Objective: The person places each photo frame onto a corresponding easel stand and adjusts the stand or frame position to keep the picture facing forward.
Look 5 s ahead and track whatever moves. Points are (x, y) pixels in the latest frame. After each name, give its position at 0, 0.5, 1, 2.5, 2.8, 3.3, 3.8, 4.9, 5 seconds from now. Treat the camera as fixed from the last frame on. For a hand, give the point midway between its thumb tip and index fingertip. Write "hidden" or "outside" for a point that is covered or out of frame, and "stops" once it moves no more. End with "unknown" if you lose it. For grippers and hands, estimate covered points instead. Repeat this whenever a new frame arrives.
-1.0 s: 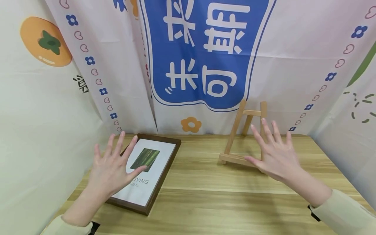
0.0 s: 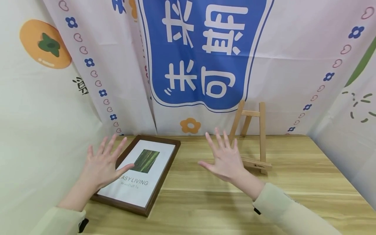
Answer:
brown wooden photo frame: (140, 173) (140, 173) (140, 173) (142, 171) (142, 171) (142, 171) (142, 172) (143, 168) (144, 164)
left hand: (125, 151) (122, 153) (119, 160) (119, 163) (116, 168) (114, 170) (115, 170) (111, 169) (110, 167)
right hand: (197, 146) (180, 156) (167, 163) (163, 171) (165, 170) (165, 171) (166, 172) (166, 165) (167, 162)

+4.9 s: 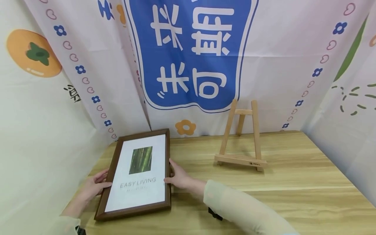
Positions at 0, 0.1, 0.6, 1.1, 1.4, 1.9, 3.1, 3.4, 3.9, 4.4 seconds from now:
brown wooden photo frame: (138, 172) (139, 168) (148, 151) (176, 133) (194, 129) (217, 117) (246, 113) (246, 116) stops
left hand: (107, 175) (105, 173) (110, 157) (137, 143) (154, 137) (177, 125) (206, 119) (207, 121) stops
right hand: (162, 168) (163, 165) (177, 150) (204, 136) (224, 133) (248, 126) (273, 125) (273, 128) stops

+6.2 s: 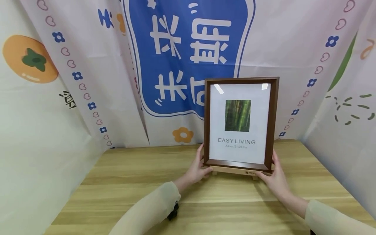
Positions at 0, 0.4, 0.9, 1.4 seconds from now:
brown wooden photo frame: (239, 125) (230, 124) (218, 125) (209, 125)
small wooden easel stand: (234, 172) (228, 173) (218, 173) (210, 173)
left hand: (203, 155) (196, 158) (186, 160) (178, 161)
right hand: (259, 159) (252, 159) (241, 157) (233, 157)

